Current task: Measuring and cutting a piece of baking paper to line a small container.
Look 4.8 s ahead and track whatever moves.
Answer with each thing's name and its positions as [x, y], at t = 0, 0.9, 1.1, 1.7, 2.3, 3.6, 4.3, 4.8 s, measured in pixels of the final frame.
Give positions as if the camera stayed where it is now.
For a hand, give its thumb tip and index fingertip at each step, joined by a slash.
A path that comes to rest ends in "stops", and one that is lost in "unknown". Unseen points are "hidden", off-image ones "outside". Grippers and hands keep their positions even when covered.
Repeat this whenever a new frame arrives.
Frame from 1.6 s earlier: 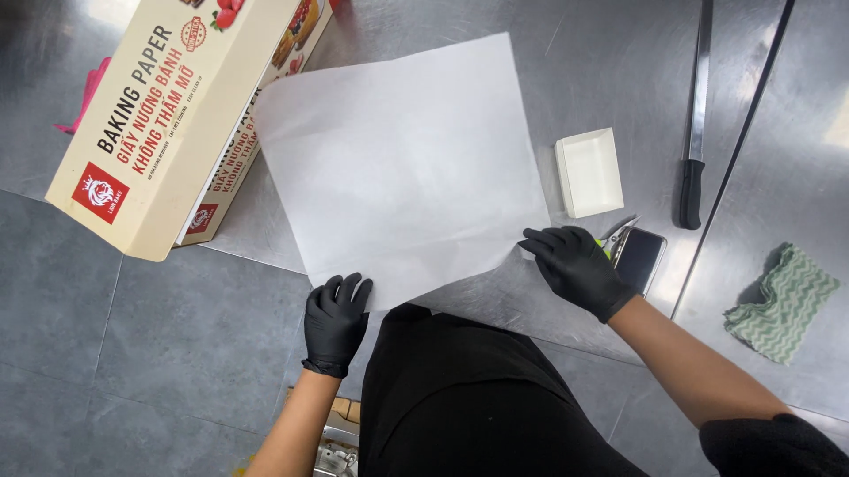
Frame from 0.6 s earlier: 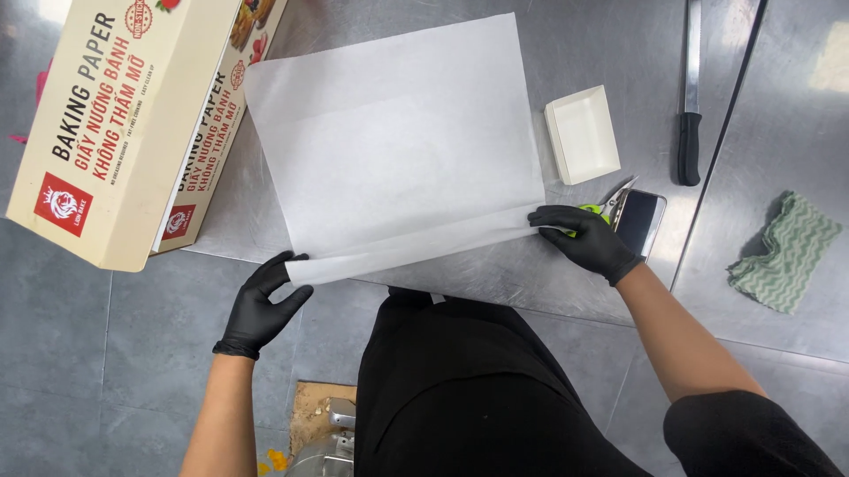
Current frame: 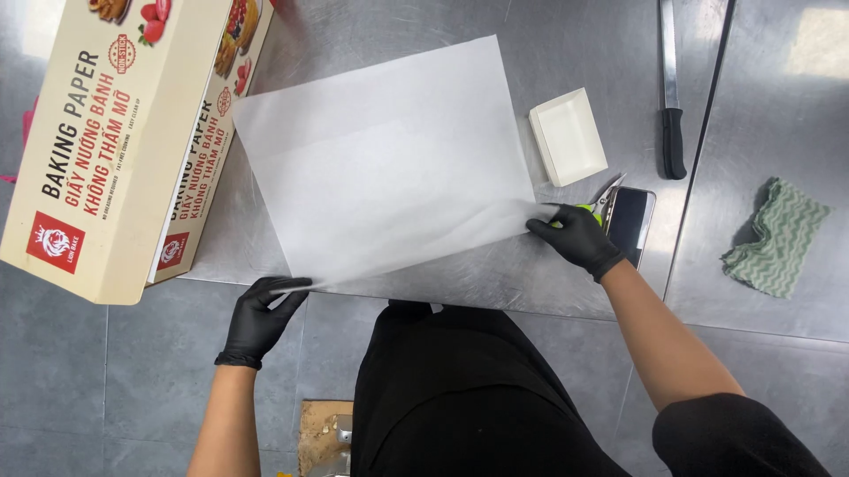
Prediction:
white baking paper sheet: [390, 166] [392, 159] [390, 150] [389, 146] [385, 146] [382, 142] [383, 147] [377, 148]
left hand: [305, 298]/[307, 278] [297, 251]/[287, 250] [293, 248]/[285, 248] [292, 251]/[285, 254] [293, 258]/[282, 243] [315, 255]/[324, 220] [382, 234]/[320, 212] [393, 237]/[319, 213]
right hand: [530, 227]/[532, 220] [527, 200]/[539, 191] [526, 188]/[536, 172] [520, 178]/[531, 157] [514, 175]/[519, 153] [519, 161]/[518, 138] [513, 177]/[518, 155] [504, 184]/[517, 158]

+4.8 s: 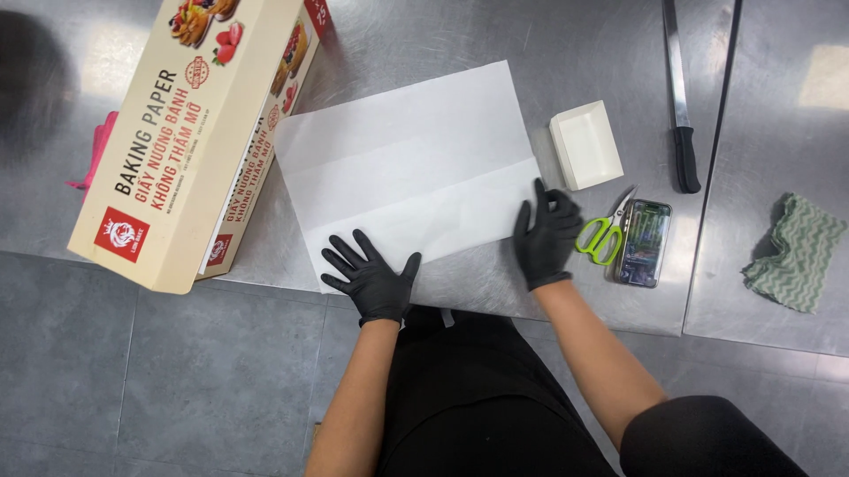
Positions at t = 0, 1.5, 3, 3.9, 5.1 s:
white baking paper sheet: [409, 172] [413, 179] [428, 183] [423, 179] [421, 180]
small white paper container: [586, 144] [586, 144] [586, 144] [586, 144] [583, 215]
black smartphone: [643, 242] [643, 242] [795, 267] [824, 229] [824, 229]
left hand: [421, 255]/[352, 232] [423, 262]/[353, 234] [426, 264]/[362, 235] [346, 259]/[305, 239] [335, 253]/[318, 216]
right hand: [526, 205]/[539, 181] [531, 225]/[537, 194] [749, 293]/[823, 289] [611, 170]/[638, 150] [602, 229]/[605, 231]

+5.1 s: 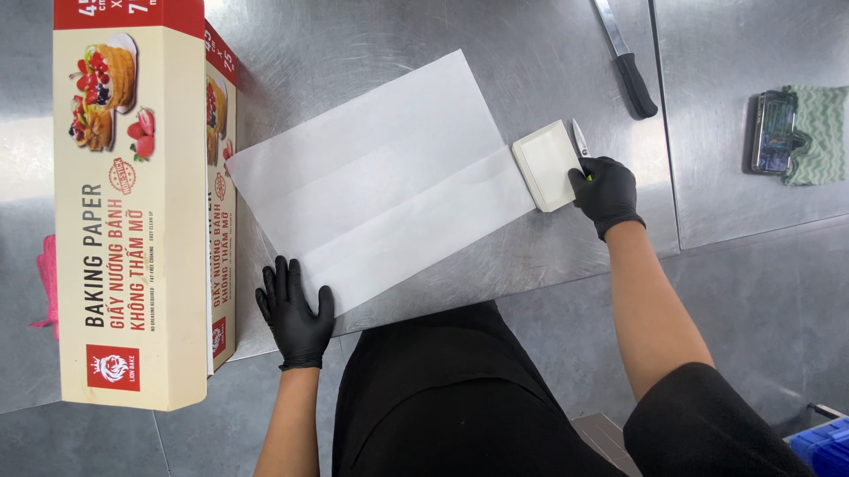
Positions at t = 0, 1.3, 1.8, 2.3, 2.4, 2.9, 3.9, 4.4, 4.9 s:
white baking paper sheet: [381, 186] [259, 303] [370, 192] [374, 191] [379, 190] [386, 183] [394, 188] [388, 183] [384, 177]
small white paper container: [549, 166] [541, 155] [552, 157] [569, 147] stops
left hand: [325, 290]/[293, 261] outside [340, 304]/[293, 242] [336, 291]/[307, 253] [327, 282]/[312, 260] [316, 329]/[329, 306] [299, 323]/[298, 309] [299, 302]/[293, 293] [295, 272]/[284, 275]
right hand: [571, 172]/[575, 171] [565, 163]/[573, 157] [543, 167]/[562, 122] [493, 203]/[486, 176] [498, 189]/[497, 182] [533, 272]/[531, 259] [540, 286]/[517, 249] [533, 251]/[543, 253] [531, 230]/[536, 234]

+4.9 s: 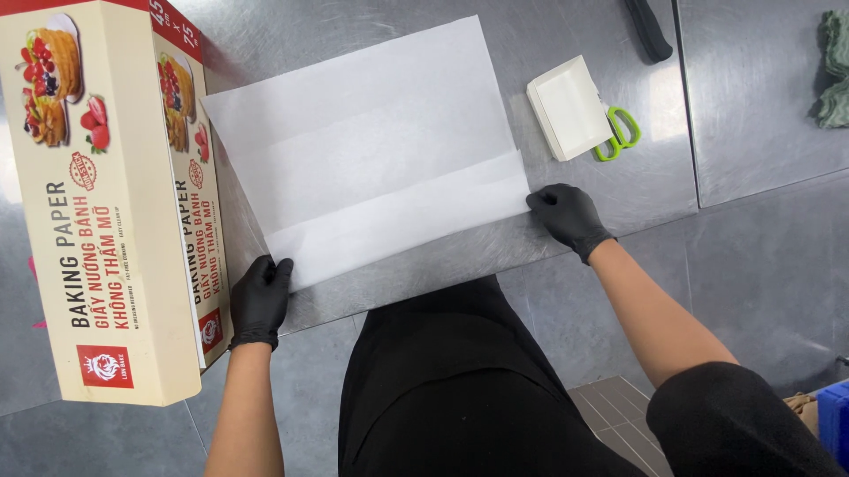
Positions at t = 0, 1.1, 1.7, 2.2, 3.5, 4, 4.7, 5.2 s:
white baking paper sheet: [371, 156] [371, 149] [393, 194] [389, 172] [378, 157] [378, 156] [397, 142] [383, 152]
left hand: [289, 263]/[279, 266] [283, 293]/[282, 277] [292, 324]/[314, 295] [305, 299]/[291, 307] [290, 270]/[283, 283] [288, 269]/[283, 284] [295, 261]/[292, 276] [293, 273]/[302, 242]
right hand: [532, 199]/[538, 203] [536, 213]/[534, 198] [554, 244]/[530, 234] [535, 226]/[544, 229] [521, 198]/[538, 198] [521, 195]/[541, 195] [530, 187]/[549, 189] [522, 189]/[541, 189]

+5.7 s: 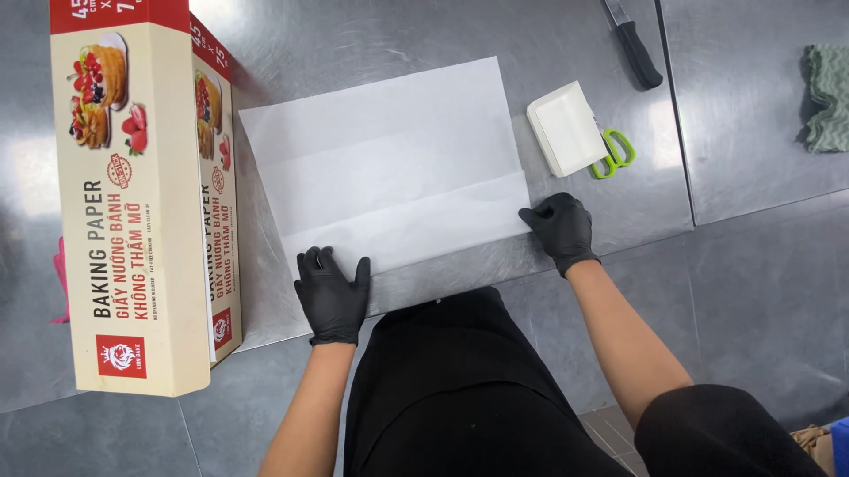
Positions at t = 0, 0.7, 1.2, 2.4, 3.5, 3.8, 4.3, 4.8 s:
small white paper container: [566, 129] [566, 129] [566, 129] [566, 129] [567, 159] [561, 190] stops
left hand: [366, 262]/[327, 250] [396, 258]/[321, 236] [402, 261]/[322, 237] [399, 261]/[318, 238] [379, 309]/[340, 279] [419, 298]/[393, 260] [431, 294]/[408, 254] [430, 293]/[408, 252]
right hand: [523, 215]/[540, 217] [522, 215]/[538, 214] [521, 211]/[521, 203] [486, 245]/[503, 202] [600, 176]/[602, 172] [590, 208]/[592, 201] stops

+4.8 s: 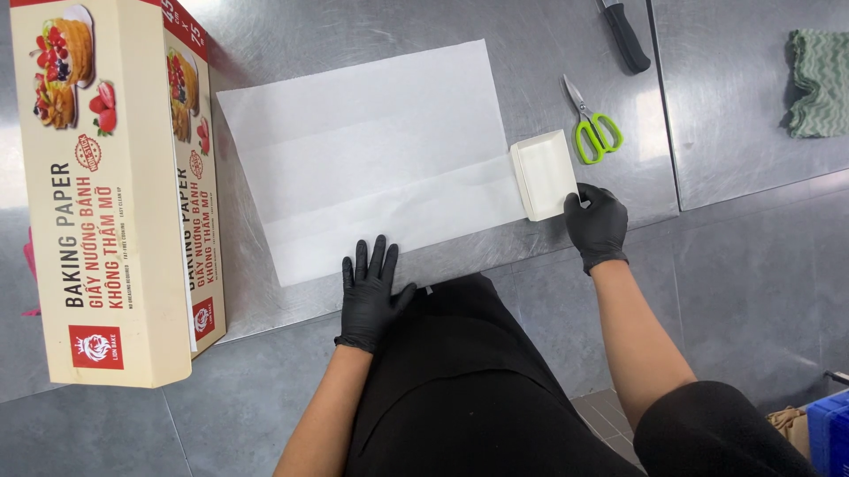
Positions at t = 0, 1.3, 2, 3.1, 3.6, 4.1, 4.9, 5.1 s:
white baking paper sheet: [373, 160] [372, 161] [372, 159] [382, 170] [382, 170] [403, 162] [413, 168] [413, 166]
small white paper container: [545, 175] [546, 174] [547, 173] [548, 175] [555, 183] [586, 161] [602, 139] [602, 139]
left hand: [415, 286]/[392, 244] [506, 253]/[502, 202] [508, 251]/[503, 199] unknown
right hand: [571, 195]/[575, 188] [573, 195]/[577, 190] [574, 195]/[576, 189] [576, 191]/[583, 176] [582, 180]/[585, 171] [603, 166]/[610, 168] [489, 249]/[496, 208] [492, 247]/[500, 206]

